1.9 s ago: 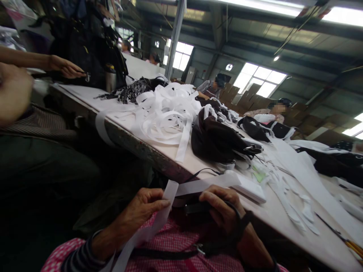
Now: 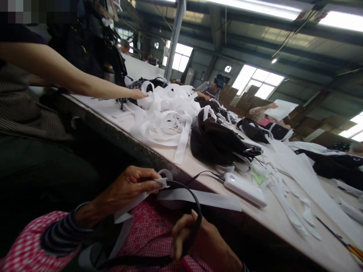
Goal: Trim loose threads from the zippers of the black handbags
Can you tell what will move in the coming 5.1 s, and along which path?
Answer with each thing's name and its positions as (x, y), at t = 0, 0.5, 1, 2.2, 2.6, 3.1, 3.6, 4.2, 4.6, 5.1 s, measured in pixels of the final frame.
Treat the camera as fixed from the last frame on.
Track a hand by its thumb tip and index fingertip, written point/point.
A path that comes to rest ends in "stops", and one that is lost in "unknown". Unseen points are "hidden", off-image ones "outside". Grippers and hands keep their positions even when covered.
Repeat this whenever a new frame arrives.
black leather strap: (190, 238) (214, 214) (217, 212) (214, 242) (217, 242) (215, 222) (250, 210) (231, 208) (225, 209) (229, 207)
long white protective sleeve: (128, 212) (121, 210) (127, 217) (133, 221) (131, 223) (131, 217) (136, 213) (135, 213) (143, 213) (135, 214)
left hand: (162, 184)/(161, 189) (171, 190)/(172, 190) (166, 190)/(167, 196) (178, 194)/(178, 197) (167, 212)/(182, 187) (175, 185)/(183, 182) (178, 168)/(181, 158) (195, 181)/(185, 178) (196, 196)/(184, 195) (194, 182)/(183, 182)
right hand: (196, 209)/(174, 229) (229, 174)/(234, 191) (226, 172)/(221, 170) (194, 182)/(209, 191) (195, 184)/(210, 192) (198, 192)/(193, 187) (228, 141)/(226, 147) (206, 159)/(212, 166) (207, 163)/(208, 169) (203, 166)/(209, 174)

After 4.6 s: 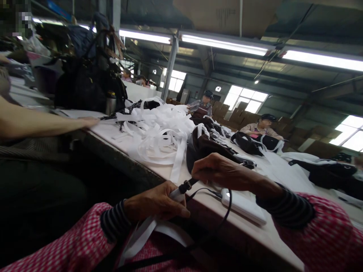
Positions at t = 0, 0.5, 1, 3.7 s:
black leather strap: (218, 227) (224, 225) (220, 221) (201, 178)
long white protective sleeve: (139, 238) (130, 240) (139, 232) (90, 196)
left hand: (191, 215)/(180, 215) (189, 200)/(179, 201) (194, 213)/(180, 211) (156, 99)/(153, 115)
right hand: (200, 180)/(201, 186) (196, 183)/(203, 191) (196, 185)/(199, 194) (163, 100)/(174, 109)

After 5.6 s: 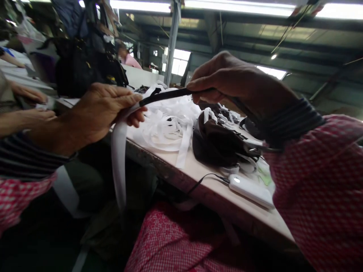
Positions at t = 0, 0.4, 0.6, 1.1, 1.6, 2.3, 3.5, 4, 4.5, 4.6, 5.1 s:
black leather strap: (241, 110) (241, 111) (179, 38) (190, 29) hidden (178, 90) (174, 153) (165, 149) (151, 141) (169, 141) (140, 142)
long white protective sleeve: (119, 162) (115, 152) (103, 143) (94, 162) (109, 105) (172, 106) (174, 153) (165, 149) (151, 141) (169, 141) (140, 142)
left hand: (139, 99)/(141, 109) (167, 51)/(166, 67) (149, 17)/(137, 33) (175, 12)/(148, 27) unknown

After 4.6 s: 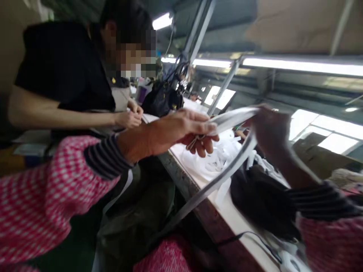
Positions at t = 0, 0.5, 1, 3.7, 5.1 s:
black leather strap: (224, 175) (203, 168) (220, 175) (213, 178) (208, 184)
long white protective sleeve: (224, 175) (203, 168) (220, 175) (214, 179) (208, 184)
left hand: (220, 123)/(220, 139) (227, 122)/(223, 133) (254, 146)/(247, 149) (228, 166)/(229, 174) unknown
right hand: (245, 116)/(239, 124) (200, 167)/(182, 173) (214, 177)/(186, 182) (219, 187)/(200, 190) (232, 194)/(229, 187)

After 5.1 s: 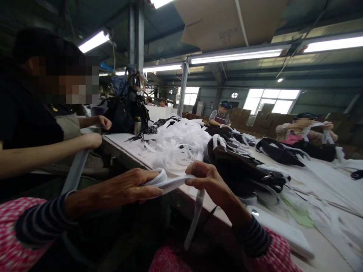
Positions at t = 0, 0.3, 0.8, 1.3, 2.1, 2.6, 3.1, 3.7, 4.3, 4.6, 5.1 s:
black leather strap: (167, 182) (161, 175) (164, 173) (188, 154) outside (356, 265) (352, 268) outside (345, 259) (346, 260) (337, 254)
long white protective sleeve: (167, 182) (161, 175) (164, 173) (188, 154) outside (356, 265) (352, 268) outside (345, 259) (346, 260) (337, 254)
right hand: (187, 182)/(187, 177) (184, 163)/(183, 166) (181, 178)/(170, 192) (192, 196)/(181, 200) outside outside outside outside outside outside outside

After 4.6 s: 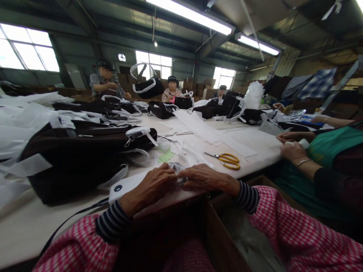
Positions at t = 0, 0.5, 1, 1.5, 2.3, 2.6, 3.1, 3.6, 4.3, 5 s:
black leather strap: (176, 171) (176, 169) (178, 168) (171, 147) (169, 148) (169, 152) (172, 153) (180, 173) (178, 178) (176, 175)
long white protective sleeve: (176, 171) (176, 169) (177, 167) (172, 151) (171, 150) (171, 155) (170, 160) (180, 173) (178, 178) (176, 175)
short white tie strip: hidden hidden hidden (189, 154) (201, 134) (193, 150) (192, 172) (193, 189) (180, 174) (176, 168)
left hand: (174, 183)/(174, 187) (175, 184)/(176, 182) (178, 175)/(174, 178) (170, 145)/(172, 152) (165, 146)/(168, 147) (163, 151)/(166, 151) (175, 157)/(174, 164) (182, 184)/(180, 186) (176, 173)/(178, 170) (172, 166)/(173, 171)
right hand: (184, 186)/(179, 180) (184, 180)/(181, 179) (194, 162)/(192, 159) (198, 162)/(200, 159) (194, 142)/(196, 147) (184, 149)/(188, 151) (178, 168)/(179, 167) (189, 187)/(188, 193) (179, 172)/(182, 175) (179, 171)/(181, 173)

